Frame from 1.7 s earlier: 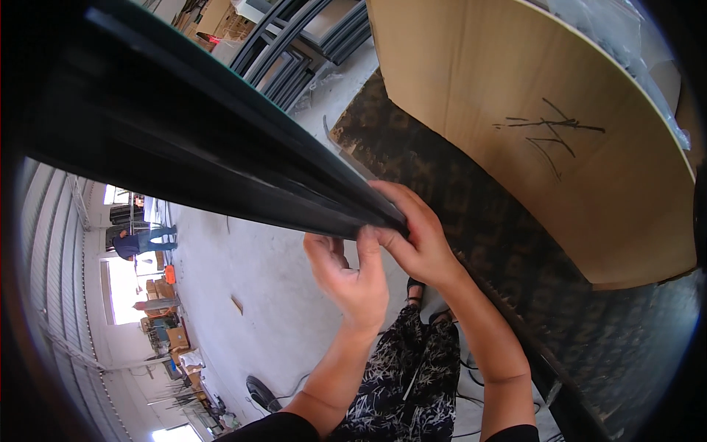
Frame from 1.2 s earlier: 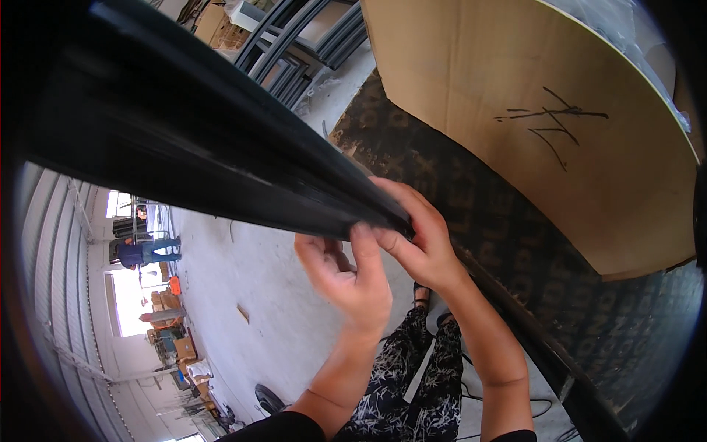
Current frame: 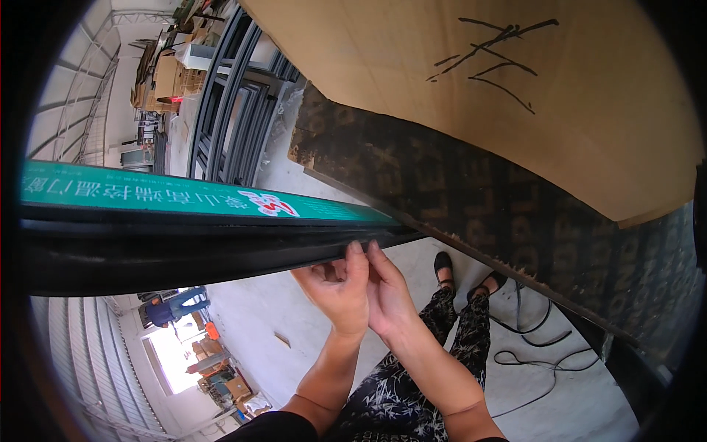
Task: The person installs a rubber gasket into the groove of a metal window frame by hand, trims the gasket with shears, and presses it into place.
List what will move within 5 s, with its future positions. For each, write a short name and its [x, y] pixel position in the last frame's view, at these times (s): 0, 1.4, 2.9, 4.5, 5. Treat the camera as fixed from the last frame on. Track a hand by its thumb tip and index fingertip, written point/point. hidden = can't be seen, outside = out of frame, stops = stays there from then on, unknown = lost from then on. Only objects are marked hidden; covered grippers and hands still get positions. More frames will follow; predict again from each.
black rubber gasket strip: [353, 239] [330, 248] [371, 274] [383, 272] [395, 267]
left hand: [353, 246]/[312, 232] [229, 151]/[296, 139] [393, 216]/[374, 277] [389, 225]/[375, 280] [388, 218]/[367, 266]
right hand: [375, 244]/[351, 241] [325, 246]/[355, 259] [356, 256]/[374, 266] [372, 248]/[394, 261] [383, 243]/[404, 255]

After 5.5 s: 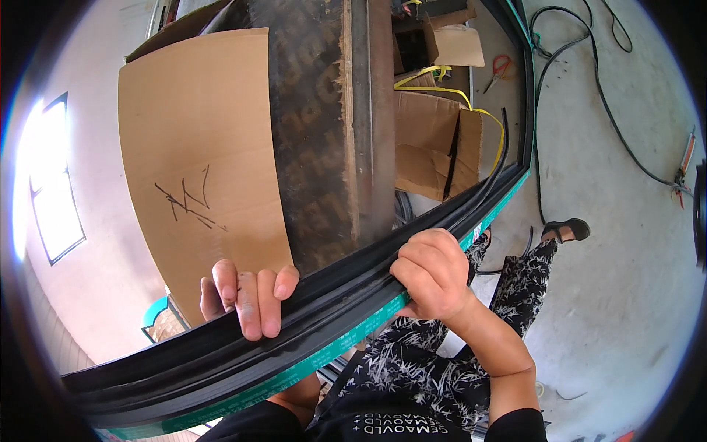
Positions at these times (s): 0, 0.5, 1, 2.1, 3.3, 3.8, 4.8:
black rubber gasket strip: [376, 276] [410, 251] [400, 257] [372, 191] [396, 236] [384, 247] [385, 268]
left hand: [207, 271]/[223, 302] [206, 272]/[222, 301] [202, 276]/[215, 302] [186, 209]/[240, 266] [222, 224]/[256, 295] [229, 222]/[265, 291] [240, 222]/[281, 296]
right hand: [384, 305]/[396, 262] [436, 261]/[442, 232] [417, 267]/[428, 239] [429, 218]/[426, 202] [346, 322]/[355, 276] [339, 308]/[347, 280] [390, 290]/[396, 263]

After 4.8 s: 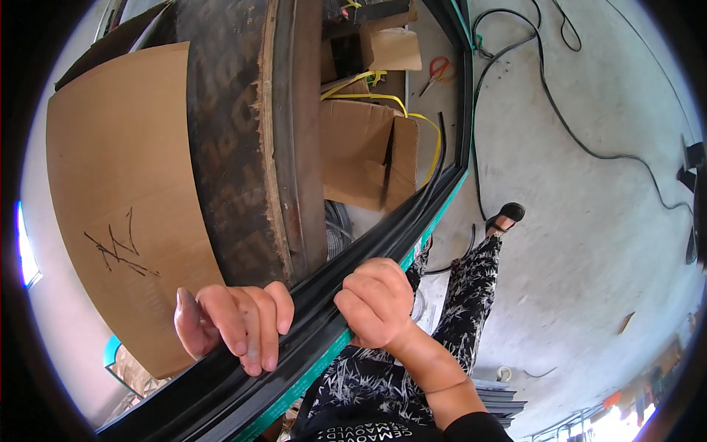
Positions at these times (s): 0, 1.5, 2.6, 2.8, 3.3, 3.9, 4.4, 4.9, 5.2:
black rubber gasket strip: [331, 304] [359, 282] [355, 282] [351, 283] [351, 274] [367, 248] [383, 262] stops
left hand: [176, 276]/[235, 353] [189, 268]/[253, 348] [203, 260]/[270, 346] [205, 257]/[270, 344] [208, 259]/[271, 341] [206, 264]/[261, 332] [309, 369]/[309, 358] [377, 374]/[373, 371] [419, 413]/[426, 411]
right hand: [340, 318]/[341, 293] [374, 292]/[393, 255] [394, 298]/[400, 252] [398, 300]/[400, 252] [399, 288]/[410, 244] [404, 272]/[411, 244] [474, 337]/[481, 322] [505, 306]/[508, 300] [533, 407]/[538, 400]

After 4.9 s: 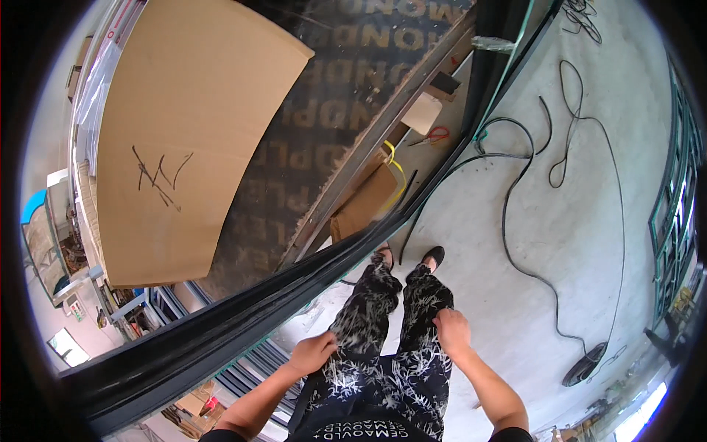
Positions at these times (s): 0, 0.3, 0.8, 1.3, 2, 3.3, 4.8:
long black rubber gasket strip: [510, 193] [510, 193] [510, 193] [510, 193] [499, 243] [425, 221] [693, 248]
left hand: [336, 350]/[331, 347] [366, 386]/[367, 387] [510, 368]/[503, 373] [499, 274]/[494, 276] [501, 197]/[500, 205] [465, 202]/[481, 209] unknown
right hand: [439, 323]/[441, 319] [453, 391]/[454, 390] [514, 317]/[506, 332] [486, 180]/[486, 179] [520, 240]/[521, 230] [437, 135]/[436, 127] unknown

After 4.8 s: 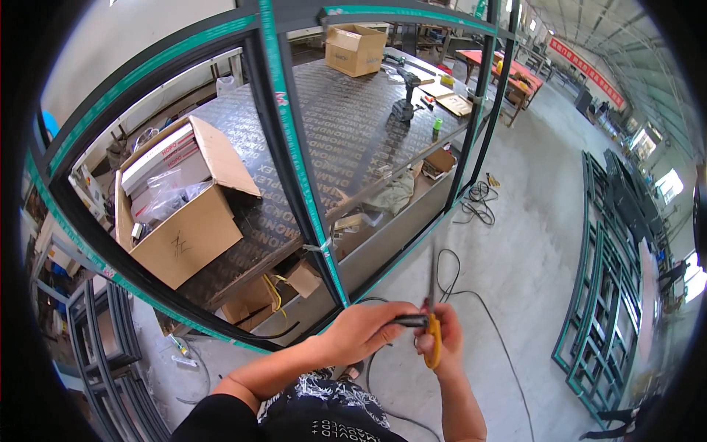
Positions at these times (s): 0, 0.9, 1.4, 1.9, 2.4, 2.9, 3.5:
shears with red and yellow handles: [432, 318] [381, 334] [391, 321] [395, 313] [409, 341] [420, 331] [416, 336]
long black rubber gasket strip: [407, 320] [358, 279] [372, 275] [373, 284] [381, 307] [389, 325] [377, 324]
left hand: [402, 329]/[409, 310] [353, 285]/[363, 291] [364, 277]/[377, 298] [366, 286]/[379, 311] [378, 307]/[382, 333] [386, 329]/[390, 349] [379, 337]/[386, 352]
right hand: [416, 334]/[428, 310] [387, 362]/[398, 337] [383, 353]/[411, 329] [388, 356]/[422, 332] [397, 371]/[435, 355] [420, 377]/[447, 340] [419, 377]/[443, 348]

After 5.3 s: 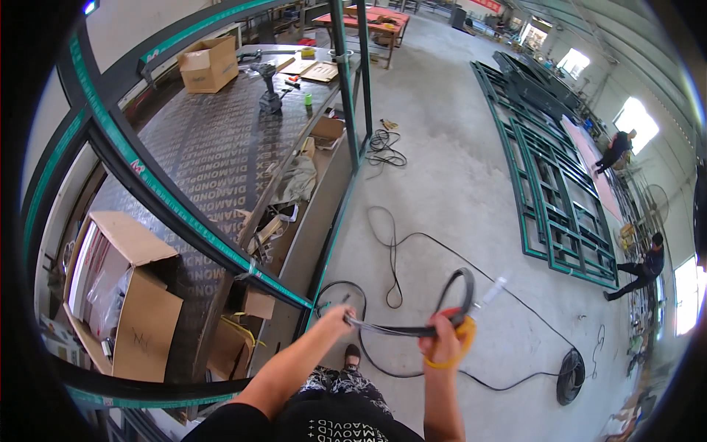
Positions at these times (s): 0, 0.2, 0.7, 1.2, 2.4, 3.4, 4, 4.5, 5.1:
shears with red and yellow handles: [466, 318] [519, 357] [438, 369] [441, 295] [394, 300] [290, 249] [255, 223] [229, 202] [229, 202]
long black rubber gasket strip: [403, 330] [406, 334] [312, 276] [351, 243] [343, 275] [203, 290] [159, 285] [250, 295] [270, 291]
left hand: [347, 306]/[345, 309] [320, 238]/[322, 245] [293, 159]/[305, 166] [351, 249]/[364, 258] [346, 285]/[348, 268] [200, 290]/[218, 295] [147, 273]/[161, 271] [218, 267]/[228, 264] [250, 284]/[246, 280]
right hand: [442, 317]/[444, 318] [499, 356]/[499, 359] [433, 363]/[434, 369] [419, 311]/[437, 300] [378, 331]/[409, 304] [294, 257]/[301, 252] [209, 288]/[209, 290] [268, 313]/[273, 321] [286, 307]/[289, 314]

